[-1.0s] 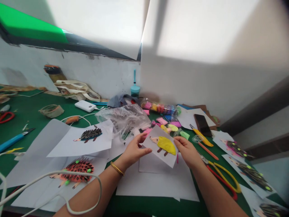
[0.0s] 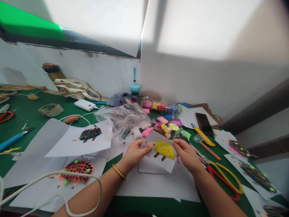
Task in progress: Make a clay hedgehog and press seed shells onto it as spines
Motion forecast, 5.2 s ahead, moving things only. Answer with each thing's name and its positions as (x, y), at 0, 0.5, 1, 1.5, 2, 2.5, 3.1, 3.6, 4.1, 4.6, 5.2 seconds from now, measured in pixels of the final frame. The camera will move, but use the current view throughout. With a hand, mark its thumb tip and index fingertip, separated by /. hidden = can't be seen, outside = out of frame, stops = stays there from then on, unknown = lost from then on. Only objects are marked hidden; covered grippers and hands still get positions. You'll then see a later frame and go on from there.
small white card with yellow clay hedgehog: (161, 151) (161, 151) (161, 151) (161, 151) (158, 161) (156, 159) stops
small packet of magenta clay: (160, 132) (160, 132) (160, 132) (160, 132) (160, 132) (158, 129) (156, 136) (155, 146) (154, 146) (156, 142) (158, 135)
left hand: (154, 147)/(154, 144) (154, 146)/(154, 144) (153, 146)/(154, 143) (154, 147)/(153, 143) (144, 137)/(145, 136) (144, 139)/(146, 137) (148, 144)/(149, 141) (151, 147)/(154, 145) (152, 147)/(153, 148) (145, 141)/(146, 144) (147, 140)/(147, 144)
right hand: (173, 143)/(170, 144) (172, 143)/(170, 144) (173, 143)/(170, 145) (172, 143)/(170, 145) (167, 150)/(165, 153) (154, 121)/(157, 123) (159, 139)/(155, 133) (157, 148)/(153, 145) (156, 149)/(153, 150) (157, 143)/(156, 142) (160, 137)/(160, 132)

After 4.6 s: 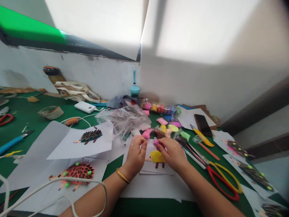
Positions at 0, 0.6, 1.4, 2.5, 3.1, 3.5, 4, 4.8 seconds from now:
small packet of magenta clay: (157, 143) (158, 136) stops
left hand: (146, 142)/(147, 145) (147, 141)/(147, 145) (148, 142)/(149, 146) (147, 170)/(146, 167) (145, 174)/(148, 167) (141, 166)/(147, 158) stops
right hand: (158, 145)/(156, 143) (161, 139)/(160, 134) (167, 148)/(166, 150) (167, 151)/(163, 149) (156, 176)/(151, 170) (153, 176)/(147, 167) (152, 175)/(147, 167) (156, 175)/(147, 166)

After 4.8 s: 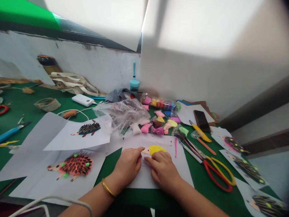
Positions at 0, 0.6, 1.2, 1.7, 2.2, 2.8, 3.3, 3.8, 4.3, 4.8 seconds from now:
small white card with yellow clay hedgehog: (154, 154) (154, 154) (154, 154) (154, 154) (154, 154) (157, 150) (157, 137) (159, 140) stops
left hand: (139, 157)/(145, 149) (139, 157)/(145, 149) (138, 157)/(144, 150) (137, 155)/(140, 150) (137, 156)/(140, 149) (152, 153)/(153, 147) (152, 141)/(153, 134) (150, 142)/(155, 137) (149, 144)/(154, 139) (150, 145)/(155, 139)
right hand: (153, 167)/(145, 159) (155, 163)/(147, 158) (152, 165)/(145, 155) (162, 145)/(160, 133) (150, 144)/(147, 126) (162, 136)/(165, 118) (161, 153)/(155, 141) stops

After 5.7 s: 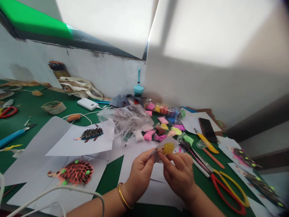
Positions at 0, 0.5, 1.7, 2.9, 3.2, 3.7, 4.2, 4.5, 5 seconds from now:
small white card with yellow clay hedgehog: (165, 149) (165, 149) (165, 153) (163, 160) (159, 159) (160, 162) stops
left hand: (155, 156)/(159, 148) (153, 153)/(159, 148) (153, 148)/(154, 144) (133, 140)/(137, 136) (129, 142)/(137, 136) (175, 211)/(170, 202) unknown
right hand: (166, 162)/(160, 153) (164, 163)/(158, 154) (177, 144)/(172, 143) (172, 147)/(168, 146) (172, 149)/(168, 140) (173, 152)/(167, 142) (182, 150)/(178, 149) (179, 155)/(178, 154) (175, 150)/(174, 152)

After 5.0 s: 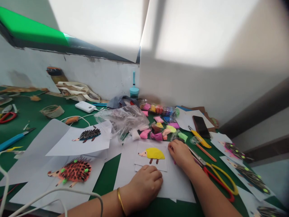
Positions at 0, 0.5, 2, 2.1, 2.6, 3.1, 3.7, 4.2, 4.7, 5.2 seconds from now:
left hand: (161, 187)/(161, 185) (163, 190)/(165, 188) (144, 155)/(153, 145) (145, 155)/(153, 145) (147, 154)/(154, 145) (146, 155)/(154, 145) (146, 155)/(154, 145) (145, 154)/(153, 144) (141, 153)/(149, 140) (141, 152)/(149, 140)
right hand: (170, 147)/(169, 149) (175, 147)/(171, 146) (166, 155)/(158, 151) (165, 155)/(157, 150) (163, 155)/(155, 150) (165, 159)/(157, 158) (165, 162)/(156, 160) (161, 162)/(151, 160) (158, 160)/(148, 157) (155, 158)/(148, 153)

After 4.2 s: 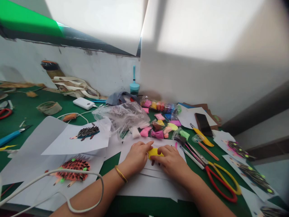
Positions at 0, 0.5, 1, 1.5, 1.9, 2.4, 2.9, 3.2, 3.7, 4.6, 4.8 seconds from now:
left hand: (146, 153)/(154, 142) (141, 151)/(150, 138) stops
right hand: (162, 161)/(151, 159) (158, 159)/(149, 156) (155, 156)/(148, 151) (168, 153)/(159, 147) (158, 156)/(158, 144) (155, 155)/(155, 139) (159, 154)/(159, 138) (161, 152)/(161, 138) (160, 150)/(160, 137) (161, 155)/(162, 138) (159, 155)/(160, 138)

